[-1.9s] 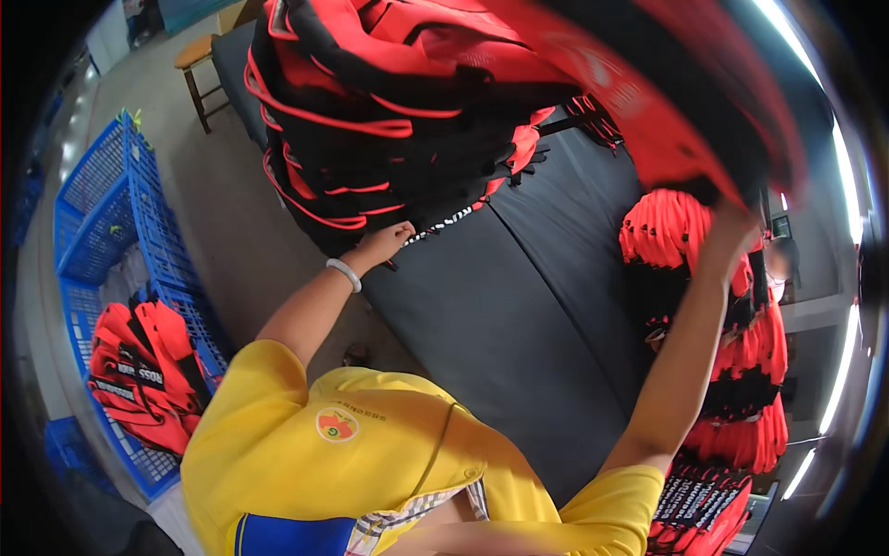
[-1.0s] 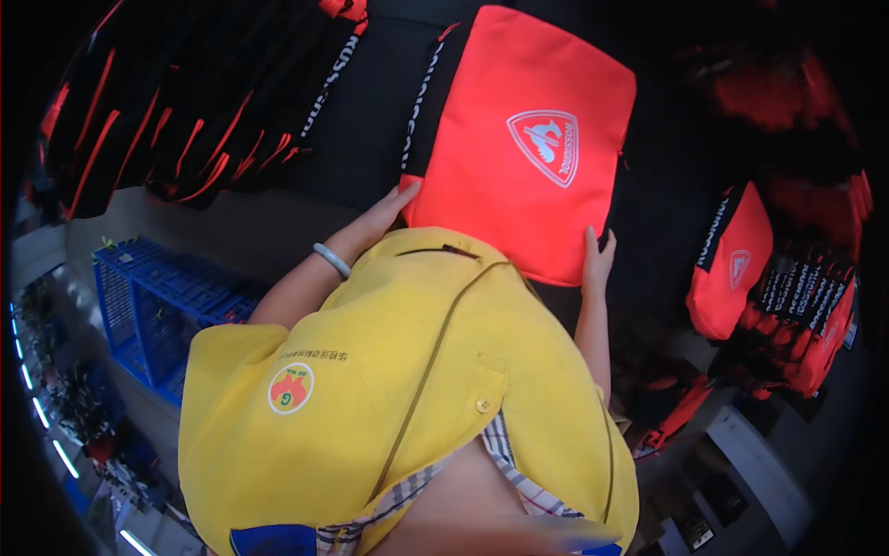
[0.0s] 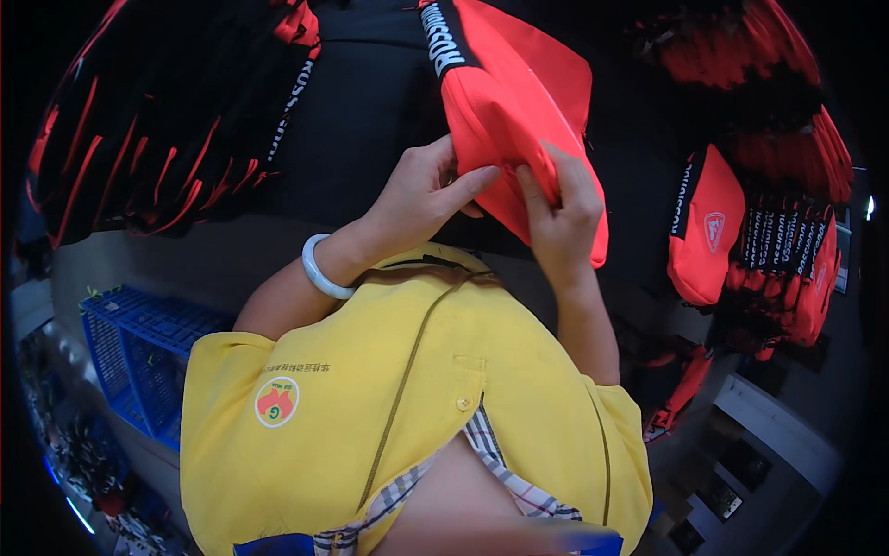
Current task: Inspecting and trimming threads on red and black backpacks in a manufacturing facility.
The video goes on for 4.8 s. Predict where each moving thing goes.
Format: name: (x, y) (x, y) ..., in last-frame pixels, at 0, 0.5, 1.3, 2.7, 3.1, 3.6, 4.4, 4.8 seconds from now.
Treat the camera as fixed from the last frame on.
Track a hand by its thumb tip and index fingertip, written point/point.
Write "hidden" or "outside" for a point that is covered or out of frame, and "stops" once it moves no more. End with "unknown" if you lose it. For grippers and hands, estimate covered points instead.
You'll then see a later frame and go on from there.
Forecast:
red and black backpack: (521, 111) (508, 131) (489, 148) (463, 115) (456, 136) (430, 136) (471, 146) (465, 146)
left hand: (495, 168)/(496, 157) (491, 205)/(478, 180) (456, 212)/(446, 201) (414, 158)/(351, 97) (365, 198)/(305, 167) (408, 93)/(437, 115) (324, 154)/(340, 151) (317, 166)/(331, 159)
right hand: (522, 168)/(544, 138) (503, 197)/(515, 175) (487, 202)/(480, 171) (420, 147)/(445, 143) (512, 121)/(514, 113) (460, 172)/(477, 166) (599, 214)/(560, 194) (568, 232)/(548, 210)

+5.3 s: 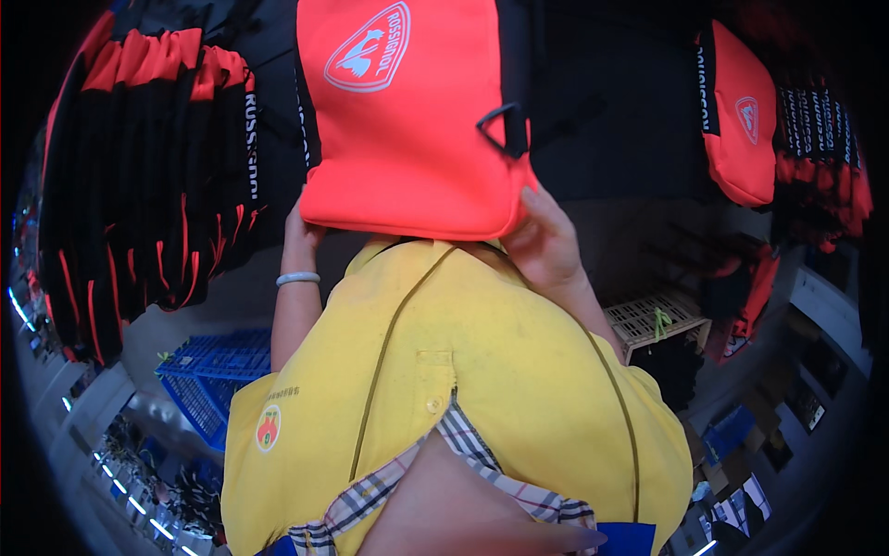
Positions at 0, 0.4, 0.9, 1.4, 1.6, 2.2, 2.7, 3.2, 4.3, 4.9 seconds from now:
red and black backpack: (410, 118) (447, 90) outside outside outside (430, 45) (430, 134) (416, 148) (404, 103) (303, 153)
left hand: (302, 184)/(318, 180) (303, 207)/(300, 197) (176, 24)/(190, 21) (196, 16)/(216, 11) (213, 25)/(232, 24) (195, 100)/(241, 94) (307, 165)/(279, 149) (384, 205)/(367, 165) (357, 141)/(321, 154) (235, 133)/(184, 119)
right hand: (533, 187)/(496, 152) (595, 95)/(578, 38) outside outside outside (637, 42)/(627, 38) (580, 219)/(576, 202) (553, 181)/(552, 190) (482, 72)/(477, 51) (377, 256)/(360, 250)

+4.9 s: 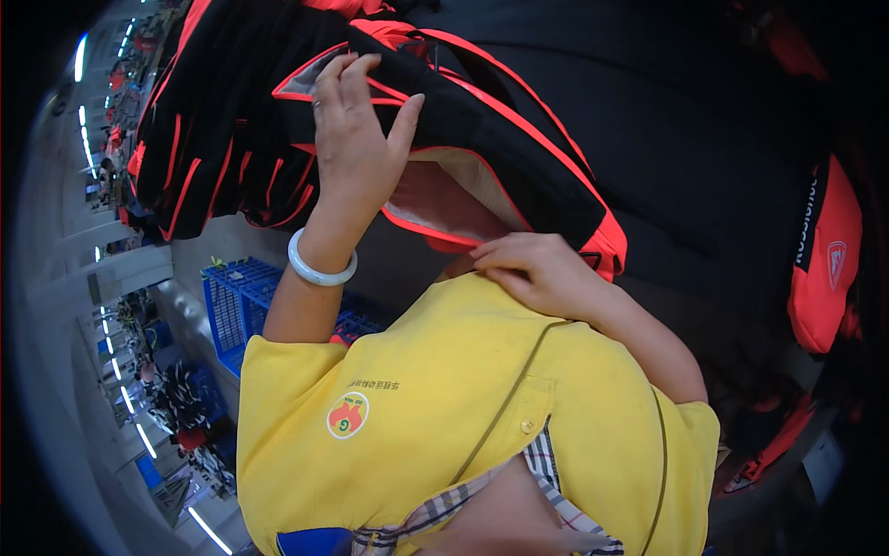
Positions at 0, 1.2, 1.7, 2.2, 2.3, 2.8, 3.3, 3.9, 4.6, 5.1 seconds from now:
red and black backpack: (479, 146) (513, 174) (505, 160) (520, 170) (524, 172) (545, 185) (554, 185) (535, 185) (527, 181) (523, 173)
small thread snips: hidden hidden hidden hidden hidden hidden (663, 341) (555, 168) (540, 163) (619, 153)
left hand: (422, 96)/(378, 58) (461, 178)/(488, 190) (492, 167)/(513, 181) (494, 151)/(433, 123) (471, 134)/(407, 113) (513, 166)/(516, 137) (514, 155)/(517, 138) (511, 149)/(512, 144) (514, 144)/(517, 140) (375, 279)/(381, 285)
right hand: (500, 267)/(487, 255) (606, 243)/(598, 246) (543, 216)/(541, 194) (571, 186)/(575, 186) (593, 216)/(593, 216) (626, 324)/(632, 315) (664, 346)/(664, 333) (559, 182)/(580, 170) (546, 172)/(558, 156) (613, 166)/(615, 165)

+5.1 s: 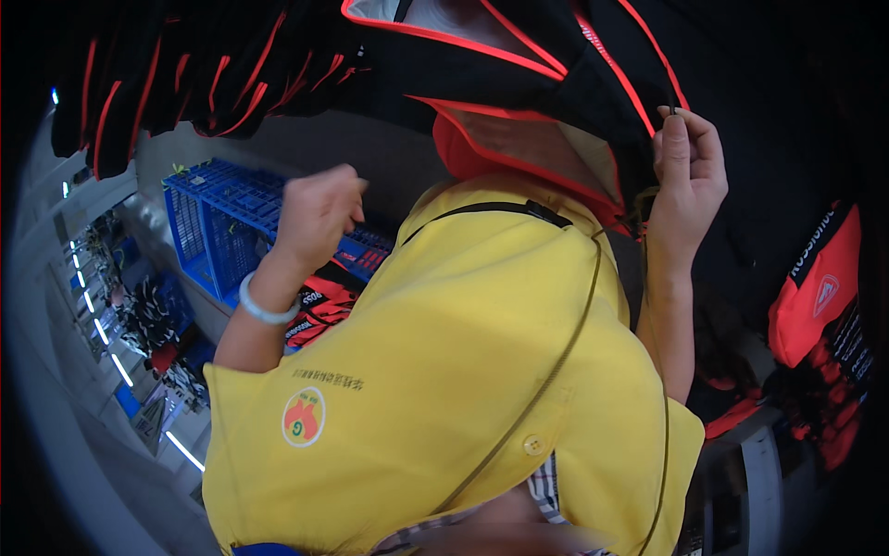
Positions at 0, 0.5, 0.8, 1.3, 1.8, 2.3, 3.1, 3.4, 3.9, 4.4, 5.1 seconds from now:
red and black backpack: (542, 90) (551, 77) (545, 98) (549, 96) (518, 99) (535, 114) (524, 102) (551, 104) (527, 58) (542, 63) (533, 78)
small thread snips: (672, 106) (635, 111) (635, 131) (640, 131) (611, 174) (672, 241) (655, 264) (644, 209) (652, 197) (622, 217) (657, 256)
left hand: (331, 204)/(341, 207) (499, 37)/(473, 38) (543, 71)/(501, 119) (551, 58)/(556, 95) (501, 110)/(504, 106) (430, 101)/(445, 88) (387, 43)/(399, 32) (394, 85)/(372, 49) (632, 138)/(603, 109) (625, 149)/(591, 143) (595, 144)/(589, 160)
right hand: (663, 119)/(661, 116) (628, 130)/(634, 127) (621, 148)/(629, 145) (626, 145)/(640, 142) (601, 191)/(610, 181) (691, 242)/(664, 235) (658, 265)/(648, 265) (625, 200)/(644, 186) (638, 179)/(640, 173) (607, 198)/(589, 197) (641, 248)/(657, 243)

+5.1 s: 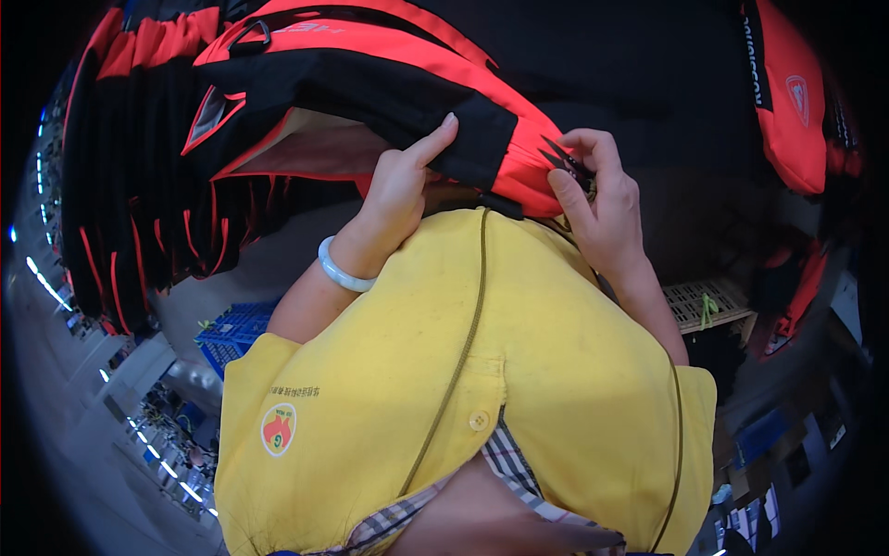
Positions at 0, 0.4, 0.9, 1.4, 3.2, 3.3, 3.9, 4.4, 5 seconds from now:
red and black backpack: (389, 104) (374, 113) (372, 125) (384, 123) (382, 135) stops
small thread snips: (572, 165) (562, 164) (520, 171) (549, 167) (537, 163) (534, 168) (550, 159) (527, 166) (539, 169)
right hand: (550, 168)/(567, 155) (534, 165)/(543, 151) (523, 161)/(523, 151) (541, 170)/(561, 164) (531, 166)/(559, 170) (524, 171)/(552, 172) (530, 164)/(559, 167) (526, 172)/(549, 168) (537, 185)/(546, 159)

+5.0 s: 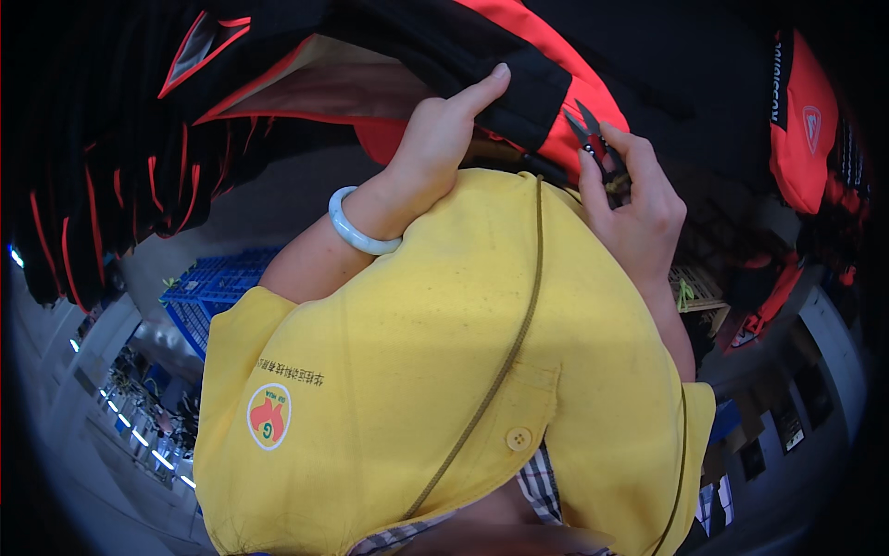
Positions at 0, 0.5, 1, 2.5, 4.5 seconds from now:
right hand: (587, 156)/(606, 132) (579, 161)/(599, 142) (585, 160)/(604, 140) (593, 162)/(601, 143) (587, 165)/(593, 145)

